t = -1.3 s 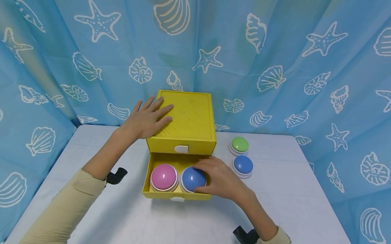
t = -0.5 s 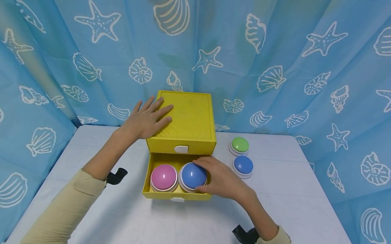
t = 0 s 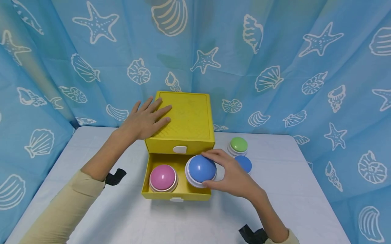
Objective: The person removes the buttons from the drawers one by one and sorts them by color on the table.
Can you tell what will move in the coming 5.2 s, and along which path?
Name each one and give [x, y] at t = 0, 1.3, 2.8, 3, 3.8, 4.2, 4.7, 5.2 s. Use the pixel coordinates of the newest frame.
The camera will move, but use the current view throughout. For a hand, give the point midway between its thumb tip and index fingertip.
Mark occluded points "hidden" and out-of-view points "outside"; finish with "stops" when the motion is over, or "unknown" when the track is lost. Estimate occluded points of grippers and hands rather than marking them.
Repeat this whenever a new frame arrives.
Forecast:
blue button: [201, 170] [264, 159] [266, 167] stops
right hand: [204, 166] [261, 156] [265, 163] [265, 163] [265, 157] [250, 150] [229, 159] [201, 166]

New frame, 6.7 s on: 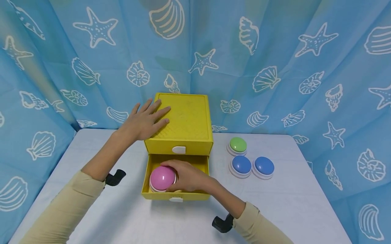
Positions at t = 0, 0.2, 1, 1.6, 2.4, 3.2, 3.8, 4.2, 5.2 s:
pink button: [162, 178] [165, 178] [178, 175] [201, 166] [235, 168] [247, 185] [246, 188] stops
right hand: [168, 175] [169, 175] [182, 171] [205, 162] [237, 165] [249, 180] [247, 184] stops

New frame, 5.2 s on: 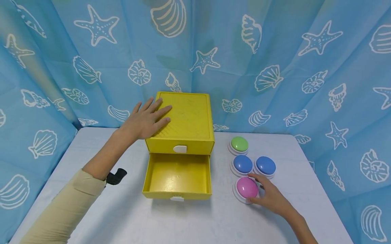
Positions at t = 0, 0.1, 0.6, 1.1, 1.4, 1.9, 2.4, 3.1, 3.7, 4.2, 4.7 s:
yellow drawer with white handle: [178, 179] [178, 179] [178, 179] [178, 179] [178, 179] [177, 179] [178, 176] [179, 170] [180, 164] [179, 160] [180, 160]
right hand: [247, 183] [247, 181] [231, 183] [207, 199] [195, 203] [189, 202] [186, 195] [187, 180] [187, 167] [187, 161] [186, 168]

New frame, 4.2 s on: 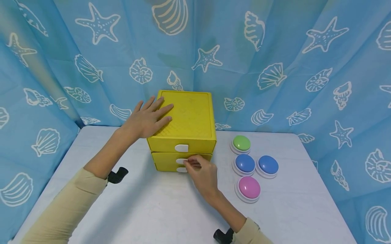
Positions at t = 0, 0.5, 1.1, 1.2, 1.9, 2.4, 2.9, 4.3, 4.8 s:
yellow drawer with white handle: [180, 168] [180, 168] [180, 168] [180, 168] [181, 168] [181, 170] [181, 174] [180, 187] [180, 187]
right hand: [189, 160] [188, 167] [187, 170] [187, 170] [187, 170] [186, 172] [187, 179] [186, 205] [194, 200]

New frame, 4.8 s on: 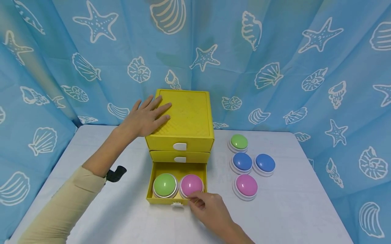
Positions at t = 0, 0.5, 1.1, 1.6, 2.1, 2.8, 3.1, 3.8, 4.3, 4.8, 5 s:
pink button: [191, 186] [191, 186] [191, 186] [191, 186] [191, 185] [204, 178] [223, 175] [260, 174] [275, 180] [273, 187] [272, 188]
right hand: [192, 198] [197, 183] [193, 183] [193, 184] [194, 182] [207, 175] [224, 173] [260, 172] [274, 176] [273, 183] [270, 184]

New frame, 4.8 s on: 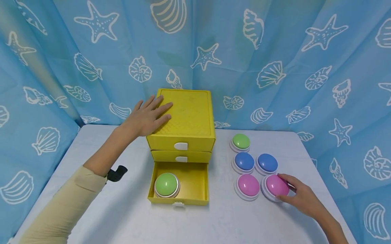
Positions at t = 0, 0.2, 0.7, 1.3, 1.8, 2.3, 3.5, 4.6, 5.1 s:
right hand: [275, 183] [273, 184] [272, 185] [271, 184] [265, 175] [232, 173] [177, 178] [169, 182] [176, 180]

